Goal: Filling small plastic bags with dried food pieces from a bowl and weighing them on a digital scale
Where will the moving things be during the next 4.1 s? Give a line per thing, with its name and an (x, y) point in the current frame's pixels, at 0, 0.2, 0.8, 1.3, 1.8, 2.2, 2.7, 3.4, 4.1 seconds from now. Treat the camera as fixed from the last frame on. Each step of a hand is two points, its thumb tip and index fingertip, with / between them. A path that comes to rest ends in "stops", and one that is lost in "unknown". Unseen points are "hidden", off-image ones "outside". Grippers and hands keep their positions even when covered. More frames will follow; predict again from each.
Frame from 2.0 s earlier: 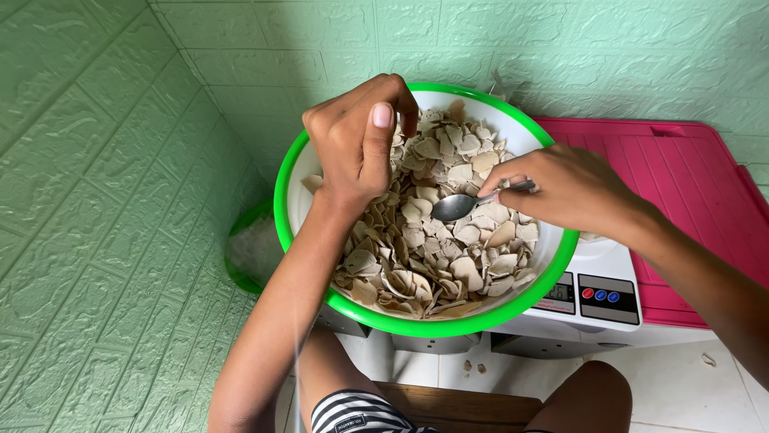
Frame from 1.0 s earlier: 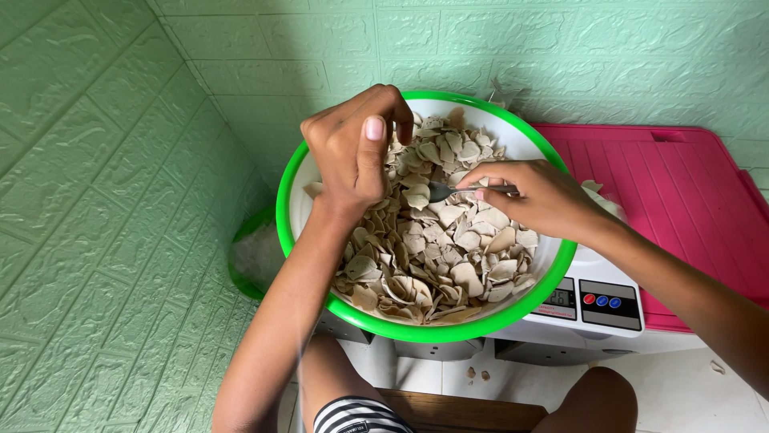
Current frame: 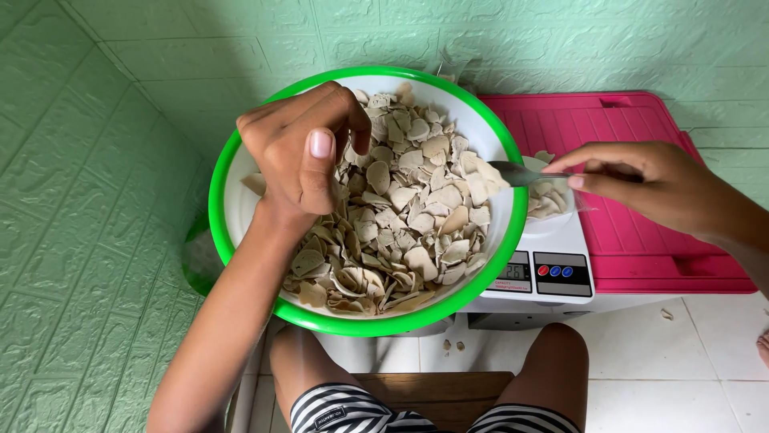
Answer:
metal spoon: (538, 177) (511, 180) (495, 165) (482, 162) (450, 178) (446, 155) (432, 153) (426, 168) (410, 168)
left hand: (317, 129)/(359, 157) (317, 123)/(359, 154) (300, 118)/(350, 149) (313, 113)/(351, 147) (322, 106)/(359, 148) (322, 104)/(352, 144) (328, 104)/(349, 137) (315, 100)/(350, 139) (315, 107)/(341, 141)
right hand: (575, 183)/(546, 174) (544, 184)/(517, 174) (533, 166)/(505, 167) (515, 163)/(492, 158) (483, 169)/(456, 172) (472, 147)/(452, 144) (454, 148)/(451, 148) (443, 161)/(425, 161) (427, 164)/(408, 165)

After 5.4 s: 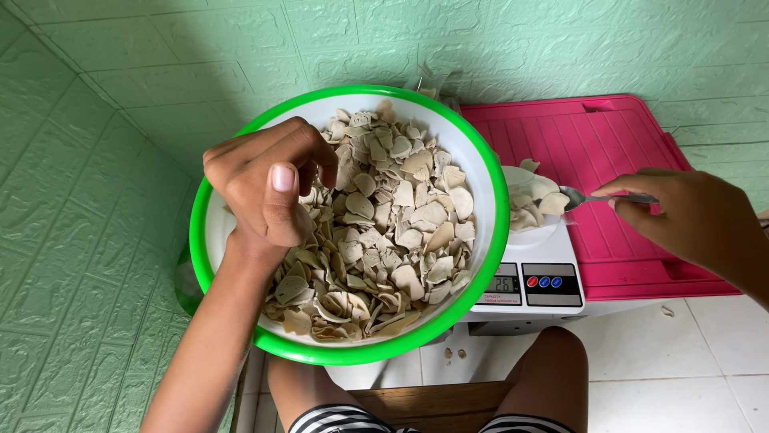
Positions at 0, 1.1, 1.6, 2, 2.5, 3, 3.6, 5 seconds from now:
metal spoon: (591, 198) (581, 162) (537, 151) (546, 145) (589, 122) (686, 127) outside (341, 63)
small clear plastic bag of dried chips: (531, 204) (531, 204) (534, 207) (536, 207) (562, 178) (569, 130) (323, 70) (302, 95)
left hand: (275, 162)/(326, 190) (272, 164)/(327, 192) (277, 159)/(324, 188) (273, 158)/(322, 190) (277, 159)/(326, 190) (421, 170)/(421, 150) (349, 92)/(335, 58) (331, 110)/(313, 73)
right hand: (625, 199)/(599, 193) (611, 179)/(628, 201) (541, 188)/(557, 194) (545, 191)/(573, 187) (612, 155)/(604, 165) (631, 102)/(656, 99) outside/(418, 14) (379, 57)/(369, 75)

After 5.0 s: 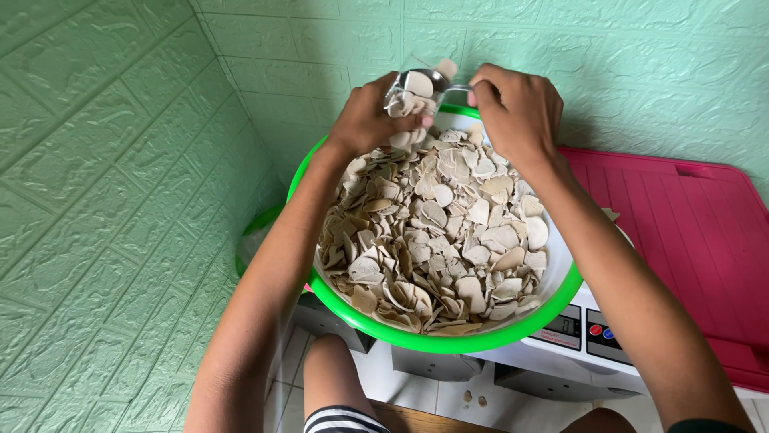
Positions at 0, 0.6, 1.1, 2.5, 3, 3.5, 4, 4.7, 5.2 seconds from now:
metal spoon: (449, 85) (473, 25) (483, 32) (535, 86) (666, 228) (670, 274) (682, 280) (666, 296) (644, 295)
small clear plastic bag of dried chips: (412, 106) (410, 78) (430, 106) (521, 112) (638, 246) (618, 258) stops
left hand: (431, 123)/(421, 90) (427, 82)/(413, 51) (456, 115)/(432, 83) (420, 60)/(433, 68) (415, 57)/(428, 76) (423, 62)/(438, 98) (428, 62)/(444, 106) (430, 64)/(442, 113) (431, 71)/(443, 116)
right hand: (486, 86)/(471, 100) (493, 72)/(498, 52) (486, 67)/(496, 46) (545, 59)/(559, 57) (677, 232)/(675, 214) (672, 256)/(683, 252) (670, 263)/(684, 256) (651, 264)/(665, 242) (636, 269)/(637, 259)

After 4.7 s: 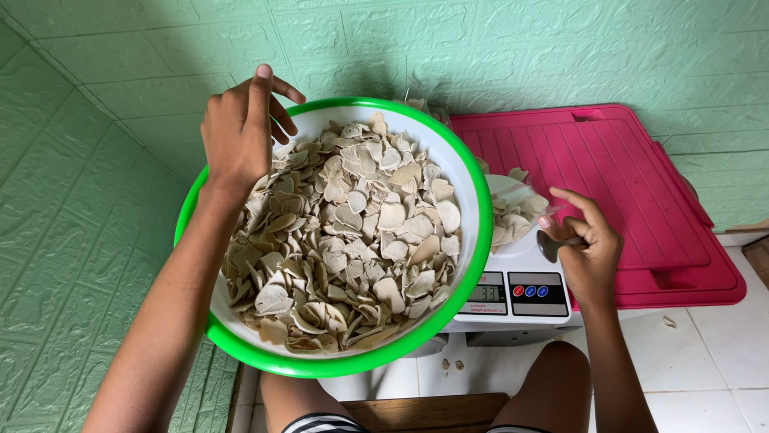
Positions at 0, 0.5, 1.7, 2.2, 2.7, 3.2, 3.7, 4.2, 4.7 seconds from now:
metal spoon: (559, 244) (543, 248) (432, 182) (390, 181) (386, 172) (385, 145) (414, 108) (424, 152) (626, 119)
small clear plastic bag of dried chips: (517, 216) (515, 218) (390, 140) (367, 133) (363, 128) (364, 142) (354, 123) (382, 121) (519, 105)
left hand: (260, 63)/(303, 110) (268, 70)/(308, 112) (384, 171)/(381, 132) (369, 152)/(377, 129) (378, 156)/(380, 145) (367, 157)/(373, 148) (357, 125)/(361, 127) (377, 138)/(371, 147) (365, 128)/(362, 77)
right hand: (541, 217)/(550, 193) (530, 224)/(532, 215) (414, 125)/(411, 73) (373, 177)/(401, 185) (385, 177)/(393, 183) (393, 161)/(413, 182) (402, 136)/(398, 109) (398, 139)/(419, 156) (566, 96)/(585, 126)

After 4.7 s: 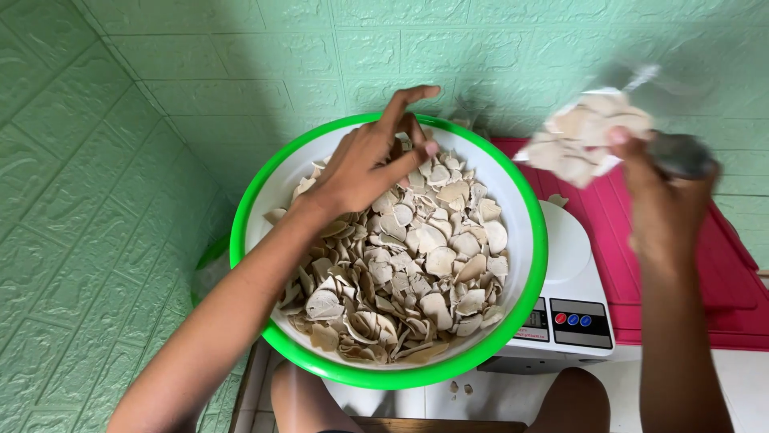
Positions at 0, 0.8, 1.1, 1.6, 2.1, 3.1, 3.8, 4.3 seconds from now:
metal spoon: (682, 156) (601, 252) (652, 256) (602, 238) (496, 206) (490, 216) (594, 208) (583, 195)
small clear plastic bag of dried chips: (586, 135) (577, 257) stops
left hand: (434, 145)/(431, 96) (404, 134)/(414, 94) (390, 133)/(399, 89) (378, 126)/(383, 84) (363, 115)/(373, 80) (363, 118)/(377, 90) (366, 121)/(385, 100) (365, 119)/(387, 106)
right hand: (622, 130)/(639, 160) (589, 230)/(604, 257) (621, 237)/(618, 268) (594, 250)/(606, 248) (536, 199)/(509, 201) (523, 209)/(495, 210) (618, 204)/(592, 206) (610, 191)/(606, 191)

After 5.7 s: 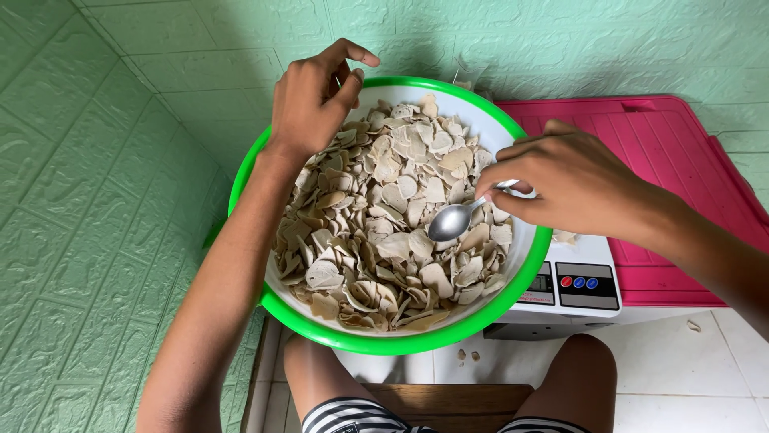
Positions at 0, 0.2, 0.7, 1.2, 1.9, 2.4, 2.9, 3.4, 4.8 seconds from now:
metal spoon: (473, 206) (458, 220) (459, 171) (423, 219) (434, 204) (627, 153) (618, 161) (625, 148) (498, 183)
left hand: (346, 78)/(374, 65) (349, 77)/(376, 66) (346, 76)/(375, 67) (347, 77)/(374, 68) (348, 76)/(374, 73) (358, 79)/(386, 73) (363, 85)/(389, 85) (365, 85)/(389, 89) (358, 81)/(384, 83)
right hand: (498, 196)/(486, 201) (482, 201)/(468, 211) (489, 161)/(468, 160) (443, 206)/(437, 214) (451, 195)/(437, 199) (668, 148)/(645, 149) (653, 157)/(640, 159) (673, 145)/(654, 141) (536, 182)/(515, 179)

